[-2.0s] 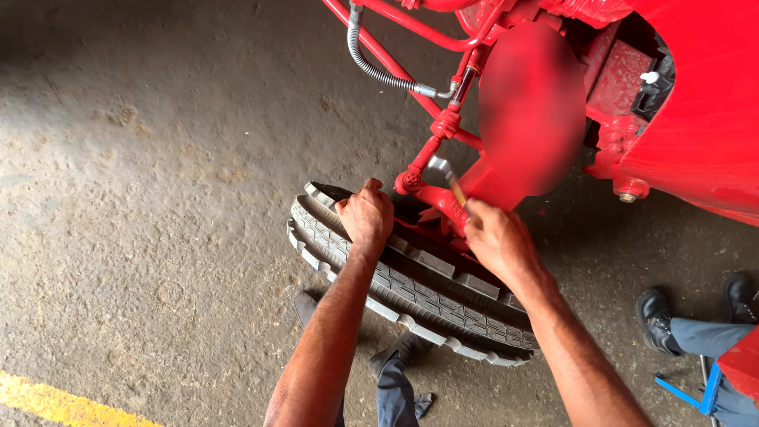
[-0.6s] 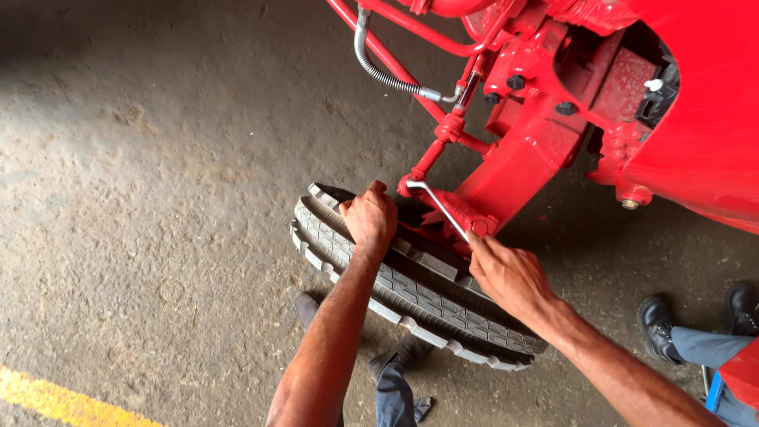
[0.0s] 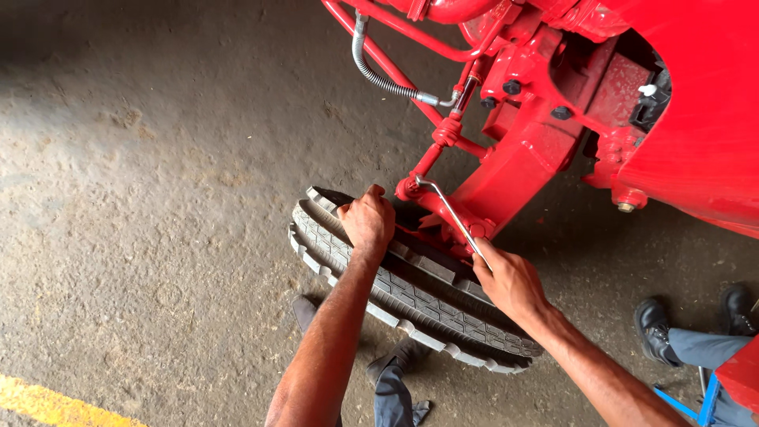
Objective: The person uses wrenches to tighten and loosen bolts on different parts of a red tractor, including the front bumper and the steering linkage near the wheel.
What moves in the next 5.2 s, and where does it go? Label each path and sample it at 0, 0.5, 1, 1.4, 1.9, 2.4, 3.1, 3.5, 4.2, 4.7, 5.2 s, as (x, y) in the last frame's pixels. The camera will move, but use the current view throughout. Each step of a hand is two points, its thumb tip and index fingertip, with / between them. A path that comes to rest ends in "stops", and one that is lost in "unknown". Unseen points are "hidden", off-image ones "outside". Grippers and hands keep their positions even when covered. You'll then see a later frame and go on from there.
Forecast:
silver double-ended ring wrench: (460, 224) (463, 208) (460, 223) (440, 210) (472, 181) (467, 197) (445, 163) (443, 161) (455, 174) (464, 161) (454, 161)
right hand: (477, 258)/(474, 242) (480, 251)/(478, 229) (478, 256)/(477, 244) (455, 230)/(454, 230) (470, 211)/(459, 216) (477, 212)/(459, 203) (456, 148)/(453, 152) (452, 151)/(454, 155) (470, 168)/(467, 174) (479, 154)/(472, 158) (467, 158)/(463, 160)

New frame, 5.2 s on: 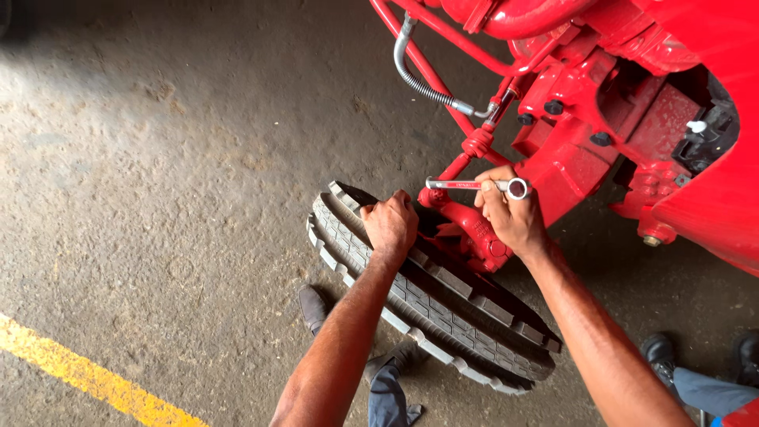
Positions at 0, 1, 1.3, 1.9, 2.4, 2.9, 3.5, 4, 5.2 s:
silver double-ended ring wrench: (474, 185) (475, 188) (479, 180) (475, 243) (439, 259) (427, 223) (484, 100) (489, 114) (388, 252)
left hand: (406, 204)/(406, 204) (408, 204)/(407, 203) (407, 201)/(407, 201) (406, 199)/(406, 200) (406, 202)/(405, 201) outside outside (403, 1)/outside (419, 268)/(421, 258)
right hand: (488, 184)/(484, 186) (487, 184)/(482, 186) (491, 176)/(485, 178) (480, 263)/(472, 259) (432, 283)/(434, 273) (420, 208)/(421, 199) (450, 35)/outside (445, 57)/(473, 22) (412, 288)/(435, 238)

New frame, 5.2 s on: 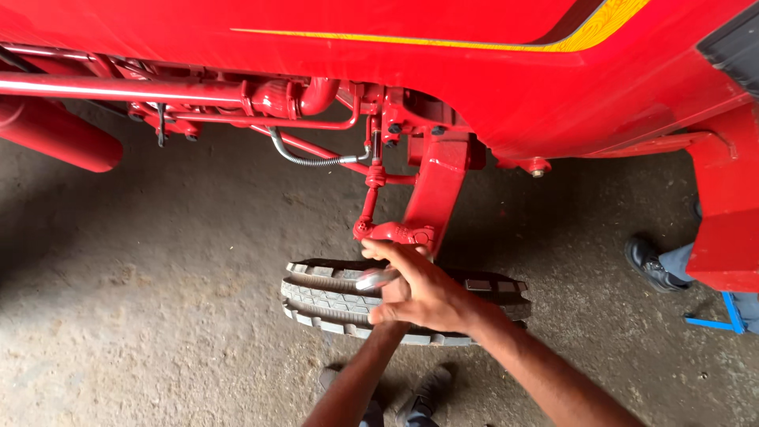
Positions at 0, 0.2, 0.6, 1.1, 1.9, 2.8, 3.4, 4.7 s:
silver double-ended ring wrench: (391, 275) (390, 279) (394, 261) (394, 254) (396, 252) (375, 247) (402, 236) (435, 273)
left hand: (423, 272)/(422, 263) (415, 256)/(419, 258) (417, 233)/(424, 244) (419, 226)/(426, 241) (421, 230)/(427, 248) (404, 231)/(407, 236) (413, 253)/(408, 215) (381, 376)/(389, 362)
right hand: (386, 288)/(383, 240) (428, 215)/(423, 199) (447, 109)/(447, 125) (451, 104)/(435, 123) (430, 101)/(417, 115) (419, 252)/(418, 232) (432, 237)/(425, 234) (462, 262)/(457, 274)

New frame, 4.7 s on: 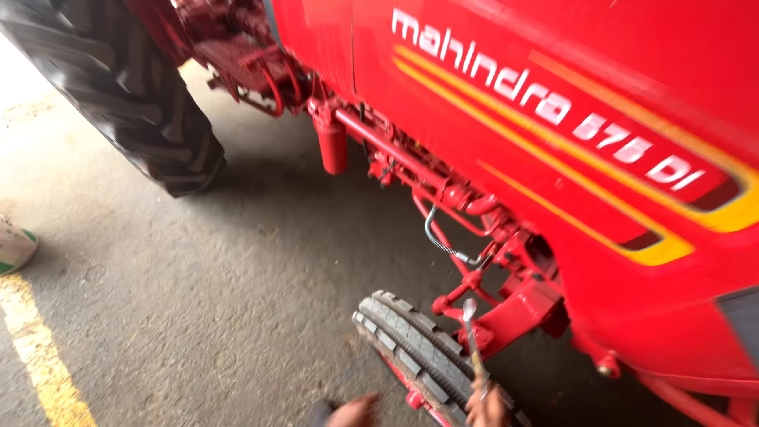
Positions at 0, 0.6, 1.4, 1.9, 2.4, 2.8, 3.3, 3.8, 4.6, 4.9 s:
silver double-ended ring wrench: (477, 359) (470, 399) (300, 300) (325, 232) (314, 210) (311, 178) (368, 173) (341, 103) (362, 117) (341, 129)
left hand: (383, 385)/(393, 385) (309, 411)/(308, 411) (207, 306)/(218, 314) outside outside (214, 113)/(226, 107) (321, 149)/(328, 151) (343, 97)/(350, 104) (369, 63)/(388, 82) (368, 92)/(377, 109)
right hand: (502, 370)/(491, 376) (460, 368)/(451, 383) (291, 330)/(290, 324) (309, 263)/(307, 260) (299, 234)/(297, 229) (301, 168)/(297, 167) (368, 160)/(368, 164) (346, 113)/(351, 105) (335, 123)/(337, 125) (311, 149)/(316, 153)

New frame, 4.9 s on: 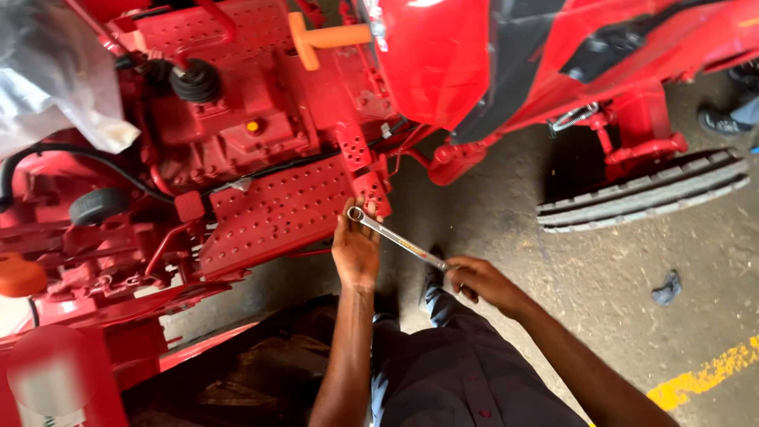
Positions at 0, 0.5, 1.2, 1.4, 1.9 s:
silver double-ended ring wrench: (406, 244) (490, 226) (597, 246) (573, 249) (591, 226)
left hand: (334, 221)/(353, 202) (422, 253)/(431, 247) (543, 248)/(550, 254) (542, 234)/(553, 242) (580, 220)/(590, 218)
right hand: (454, 275)/(445, 272) (521, 219)/(508, 214) (594, 237)/(575, 228) (583, 259)/(563, 240) (651, 252)/(635, 245)

